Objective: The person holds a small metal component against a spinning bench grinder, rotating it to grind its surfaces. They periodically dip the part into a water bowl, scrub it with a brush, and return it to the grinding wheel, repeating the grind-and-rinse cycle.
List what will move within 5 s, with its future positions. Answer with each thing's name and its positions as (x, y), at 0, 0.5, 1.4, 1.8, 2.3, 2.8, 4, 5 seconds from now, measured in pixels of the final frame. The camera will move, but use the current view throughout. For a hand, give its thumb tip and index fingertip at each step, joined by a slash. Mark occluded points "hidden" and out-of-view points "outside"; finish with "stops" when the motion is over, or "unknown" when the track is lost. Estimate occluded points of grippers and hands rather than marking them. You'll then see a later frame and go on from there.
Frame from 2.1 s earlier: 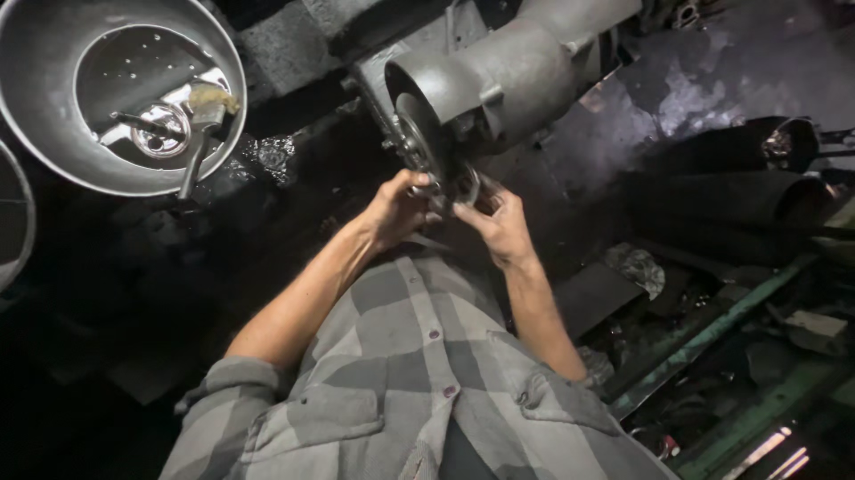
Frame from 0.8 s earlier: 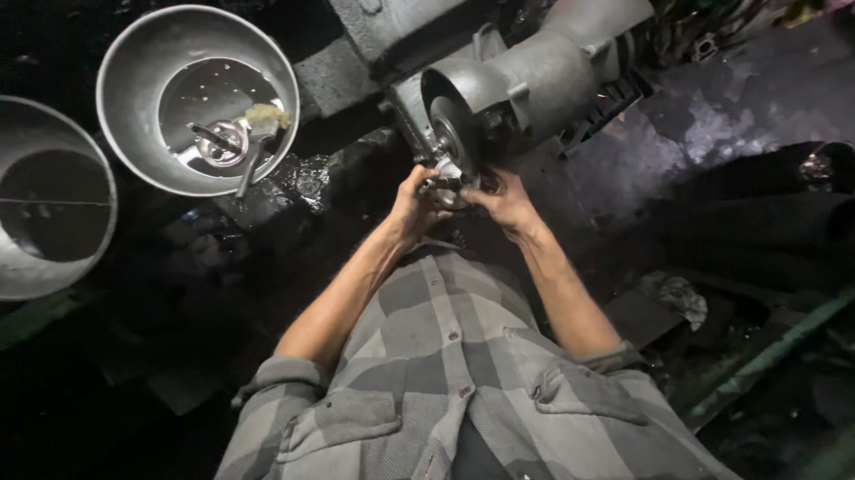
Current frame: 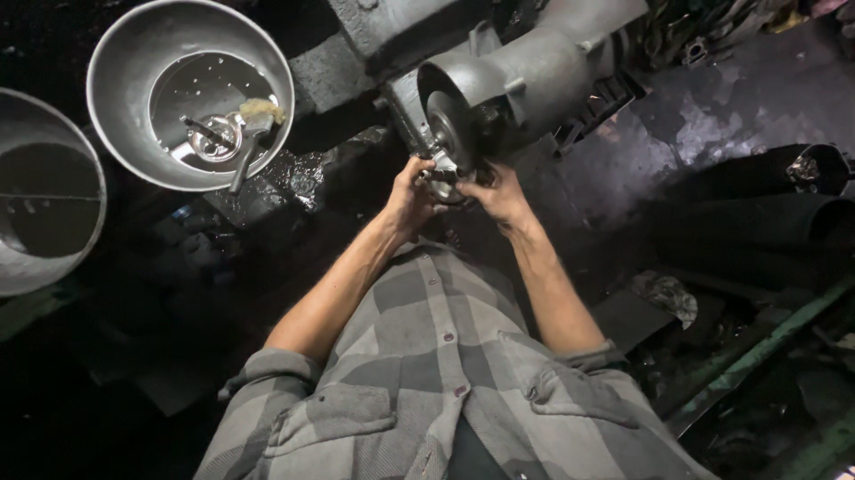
round metal part with shaft: (449, 181) (459, 185) (466, 138) (475, 181) (463, 189) (469, 178) (457, 169) (460, 178)
left hand: (436, 167)/(459, 173) (431, 171)/(458, 188) (452, 127)/(469, 131) (451, 171)/(474, 172) (453, 185)/(453, 174) (446, 166)/(461, 167) (422, 148)/(465, 153) (420, 160)/(468, 168)
right hand: (466, 192)/(468, 170) (456, 198)/(461, 160) (477, 140)/(482, 121) (484, 180)/(484, 158) (475, 186)/(474, 170) (477, 186)/(478, 165) (467, 172)/(472, 171) (460, 191)/(466, 180)

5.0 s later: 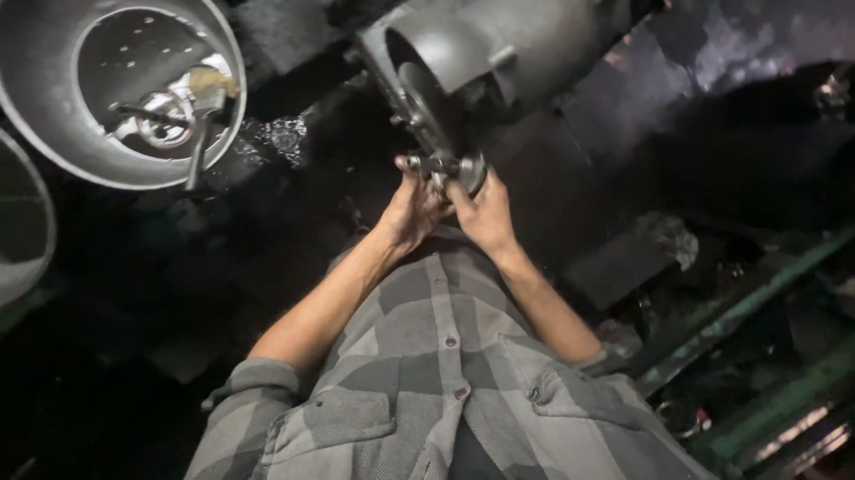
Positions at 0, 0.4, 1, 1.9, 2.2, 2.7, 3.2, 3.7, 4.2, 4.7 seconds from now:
round metal part with shaft: (450, 169) (435, 155) (485, 174) (448, 159) (479, 177) (443, 162) (456, 160) (490, 191) (438, 155) (481, 179)
left hand: (404, 158)/(459, 156) (391, 145)/(450, 137) (445, 160)/(492, 163) (403, 144)/(466, 157) (439, 161)/(485, 164) (389, 153)/(458, 150) (406, 140)/(470, 152) (440, 191)/(485, 169) (392, 141)/(447, 144) (441, 171)/(489, 174)
right hand: (451, 182)/(458, 168) (448, 164)/(452, 145) (480, 191)/(497, 173) (456, 169)/(463, 160) (476, 188)/(487, 165) (446, 174)/(453, 158) (459, 165)/(471, 143) (483, 222)/(515, 182) (445, 165)/(439, 153) (472, 195)/(495, 161)

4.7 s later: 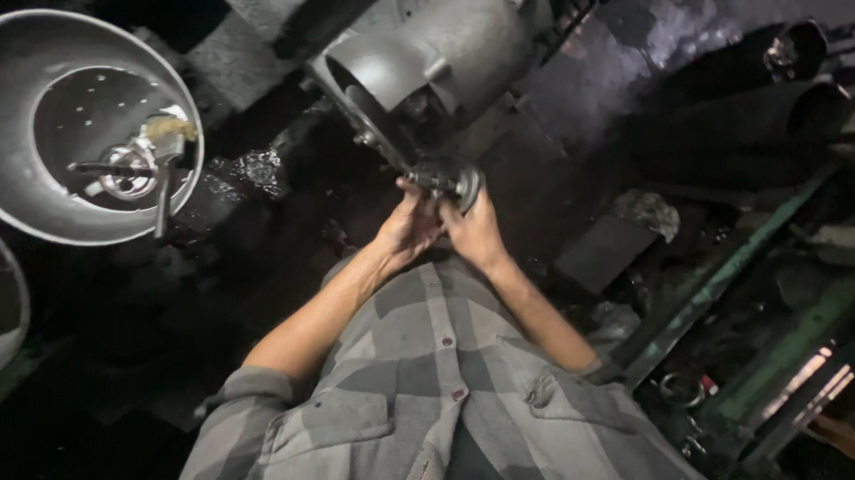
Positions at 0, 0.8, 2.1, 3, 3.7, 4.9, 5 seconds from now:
round metal part with shaft: (448, 184) (400, 163) (404, 165) (413, 173) (442, 179) (441, 180) (454, 188)
left hand: (406, 182)/(455, 178) (354, 160)/(400, 167) (358, 168)/(419, 149) (363, 170)/(422, 160) (400, 168)/(453, 172) (403, 169)/(452, 170) (416, 184)/(459, 176)
right hand: (442, 201)/(458, 164) (408, 175)/(409, 151) (415, 180)/(412, 155) (416, 183)/(421, 165) (446, 191)/(455, 172) (442, 192)/(444, 176) (447, 209)/(459, 179)

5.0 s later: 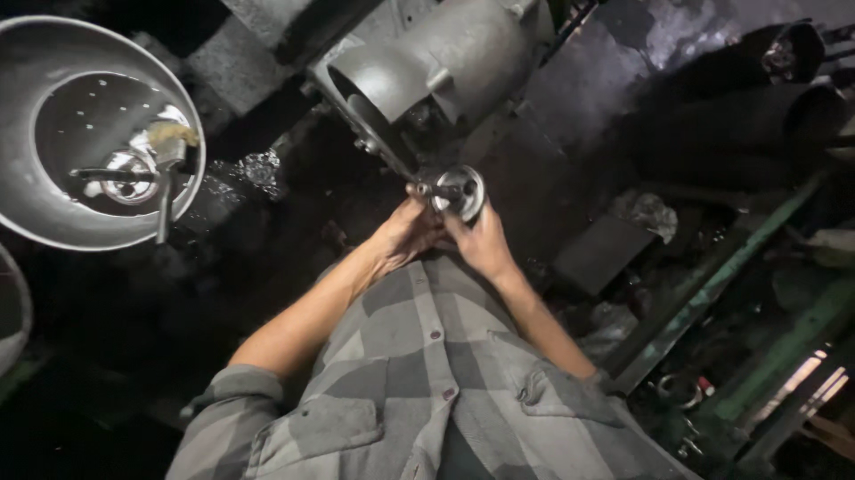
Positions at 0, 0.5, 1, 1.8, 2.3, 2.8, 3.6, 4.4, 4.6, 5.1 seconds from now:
round metal part with shaft: (453, 193) (403, 171) (433, 175) (397, 167) (449, 190) (406, 173) (456, 201) (436, 173) (472, 181) (456, 182)
left hand: (415, 190)/(458, 181) (353, 172)/(408, 156) (386, 166)/(443, 166) (345, 168)/(411, 151) (404, 185)/(449, 182) (354, 172)/(415, 164) (403, 197)/(459, 192) (388, 164)/(442, 163) (442, 172)/(471, 178) (458, 173)/(471, 183)
right hand: (445, 214)/(457, 184) (410, 184)/(413, 167) (437, 185)/(445, 156) (408, 180)/(408, 154) (445, 207)/(463, 172) (413, 185)/(410, 177) (453, 231)/(483, 187) (441, 185)/(440, 171) (468, 200)/(471, 181) (441, 181)/(444, 167)

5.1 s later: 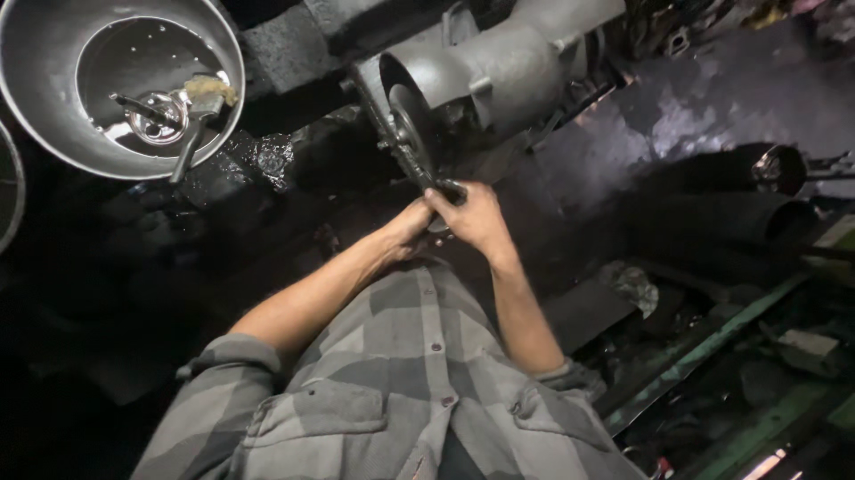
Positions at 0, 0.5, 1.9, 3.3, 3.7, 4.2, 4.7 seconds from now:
round metal part with shaft: (445, 200) (437, 209) (70, 102) (119, 84) (103, 96) (103, 105) (54, 82)
brush with yellowish bristles: (195, 127) (195, 127) outside (174, 89) (220, 114) (199, 30) (142, 31)
left hand: (449, 194)/(459, 206) (437, 197)/(446, 208) (3, 80)/(70, 58) (33, 51)/(69, 19) (3, 69)/(36, 26) (15, 57)/(98, 48) outside/(19, 8)
right hand: (430, 194)/(436, 183) (426, 186)/(424, 191) (2, 131)/outside (202, 99)/(169, 87) (233, 127)/(195, 120) (199, 52)/(188, 46) (148, 49)/(127, 40)

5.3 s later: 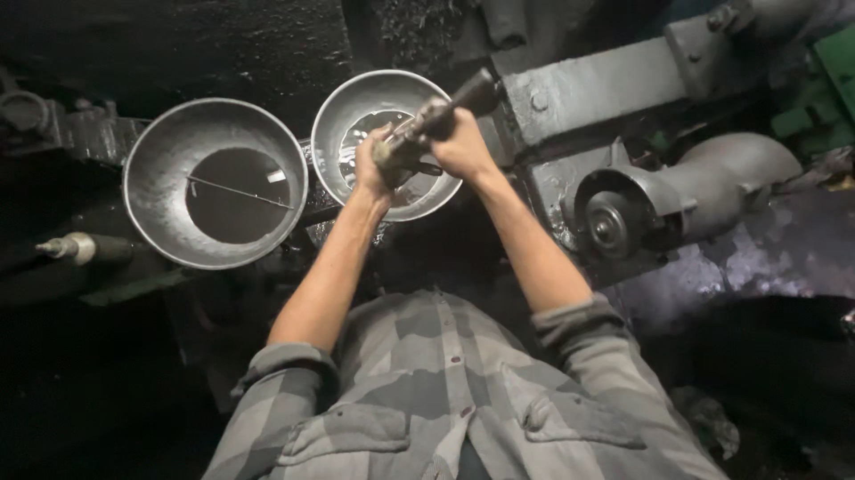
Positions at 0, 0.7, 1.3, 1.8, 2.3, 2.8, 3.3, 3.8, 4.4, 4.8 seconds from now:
round metal part with shaft: (399, 160) (378, 151) (380, 156) (379, 159) (378, 153) (380, 142) (390, 132) (382, 138) (389, 140) (396, 137)
brush with yellowish bristles: (433, 119) (413, 169) (478, 122) (445, 122) (475, 123) (465, 156) (409, 178) (444, 152) (459, 129) (471, 107)
left hand: (380, 129)/(411, 126) (349, 124)/(379, 112) (369, 135)/(379, 131) (375, 142)/(373, 127) (375, 151)/(374, 128) (360, 119)/(374, 121) (331, 117)/(385, 96) (319, 126)/(375, 103) (348, 122)/(385, 104) (383, 129)/(387, 110)
right hand: (435, 129)/(432, 117) (420, 180)/(411, 165) (451, 125)/(458, 120) (420, 133)/(431, 124) (441, 127)/(454, 124) (439, 157)/(443, 154) (410, 167)/(397, 146) (422, 156)/(426, 153) (443, 134)/(450, 125) (442, 121)/(448, 116)

